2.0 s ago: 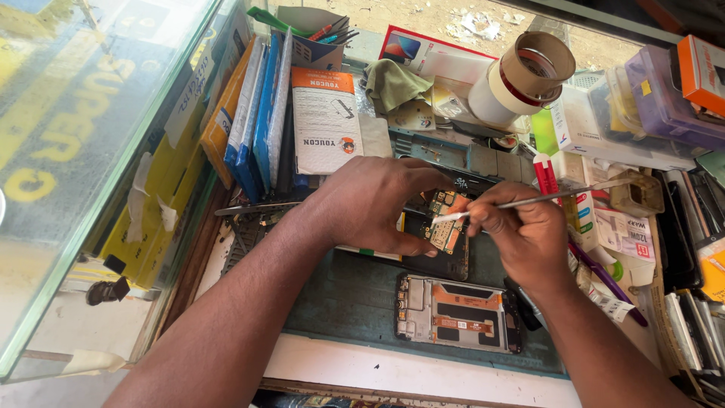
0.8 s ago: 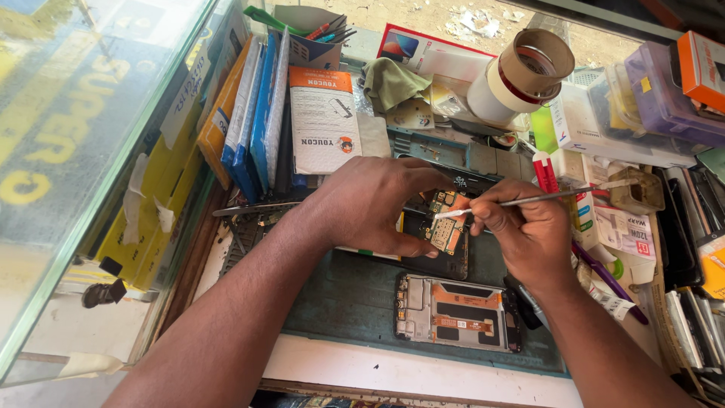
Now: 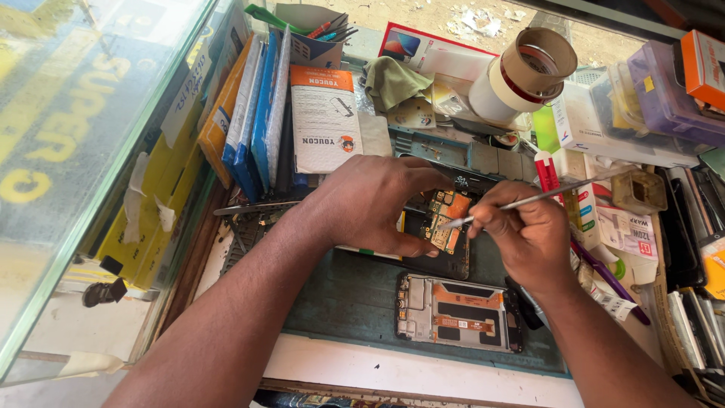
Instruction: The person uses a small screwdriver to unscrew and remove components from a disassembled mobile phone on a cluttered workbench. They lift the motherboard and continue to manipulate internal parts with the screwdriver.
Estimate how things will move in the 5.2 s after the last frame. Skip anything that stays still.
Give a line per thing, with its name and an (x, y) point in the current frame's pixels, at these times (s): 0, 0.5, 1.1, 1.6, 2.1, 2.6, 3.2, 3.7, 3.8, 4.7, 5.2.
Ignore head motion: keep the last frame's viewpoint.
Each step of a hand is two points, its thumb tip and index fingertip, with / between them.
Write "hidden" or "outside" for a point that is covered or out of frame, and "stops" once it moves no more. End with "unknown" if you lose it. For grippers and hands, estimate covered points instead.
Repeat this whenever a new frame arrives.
small phone motherboard with copper shield: (449, 221) (448, 220) (448, 220) (448, 220) (447, 219) (448, 219) (444, 211) (442, 210) (442, 210) (443, 204) (442, 202)
thin metal tool with flat blade tip: (535, 198) (533, 202) (533, 202) (531, 202) (540, 195) (535, 198) (548, 205) (534, 221) (541, 217) (545, 224) (546, 223)
left hand: (422, 257)/(448, 183) (422, 256)/(446, 182) (425, 255)/(445, 183) (424, 255)/(447, 182) (423, 254)/(447, 182) (425, 254)/(448, 181) (423, 247)/(445, 174) (424, 247)/(441, 174) (423, 247)/(441, 175) (428, 244)/(437, 167) (426, 242)/(437, 168)
right hand: (482, 215)/(478, 214) (481, 218)/(477, 216) (482, 218)/(477, 217) (481, 219)/(475, 217) (489, 210)/(484, 209) (485, 212)/(479, 209) (504, 202)/(494, 192) (484, 223)/(477, 220) stops

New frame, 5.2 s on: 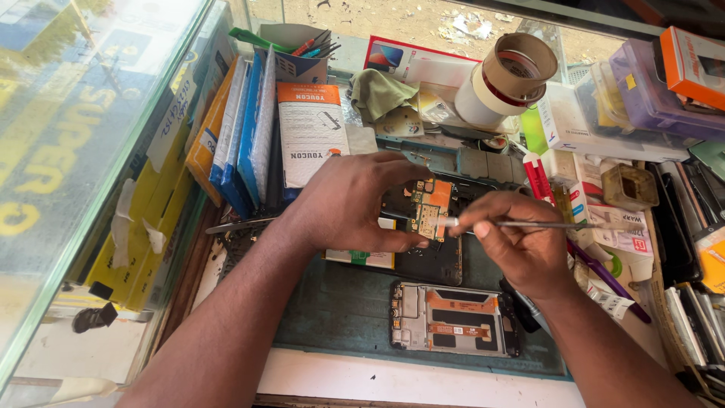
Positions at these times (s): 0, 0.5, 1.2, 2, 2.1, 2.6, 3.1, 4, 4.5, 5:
small phone motherboard with copper shield: (432, 209) (432, 209) (445, 228) (435, 237) (435, 236) (431, 236) (455, 217) (449, 197) (453, 193) (453, 192)
thin metal tool with flat blade tip: (537, 224) (534, 223) (525, 224) (514, 239) (514, 240) (508, 238) (526, 243) (527, 234) (527, 241) (531, 244)
left hand: (418, 249)/(425, 175) (418, 250)/(425, 172) (433, 258)/(446, 193) (427, 218)/(420, 216) (429, 216)/(425, 214) (429, 225)/(428, 215) (441, 247)/(438, 200) (435, 245)/(449, 156) (437, 237)/(456, 151) (435, 233)/(454, 150)
right hand: (478, 225)/(467, 222) (484, 224)/(471, 220) (465, 215)/(475, 202) (457, 230)/(466, 216) (458, 231)/(468, 217) (451, 233)/(463, 215) (469, 230)/(493, 218) (469, 227)/(495, 194) (460, 225)/(484, 203) (461, 222)/(484, 208)

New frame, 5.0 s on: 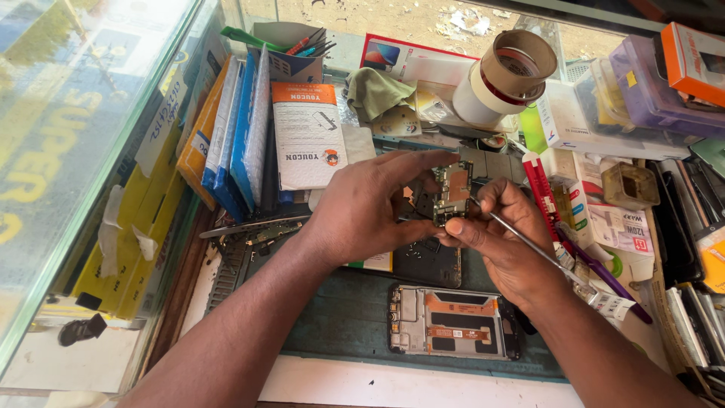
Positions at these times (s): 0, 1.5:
small phone motherboard with copper shield: (452, 192) (419, 177)
left hand: (434, 233)/(453, 150) (402, 212)/(420, 137)
right hand: (460, 222)/(483, 208) (519, 209)/(539, 215)

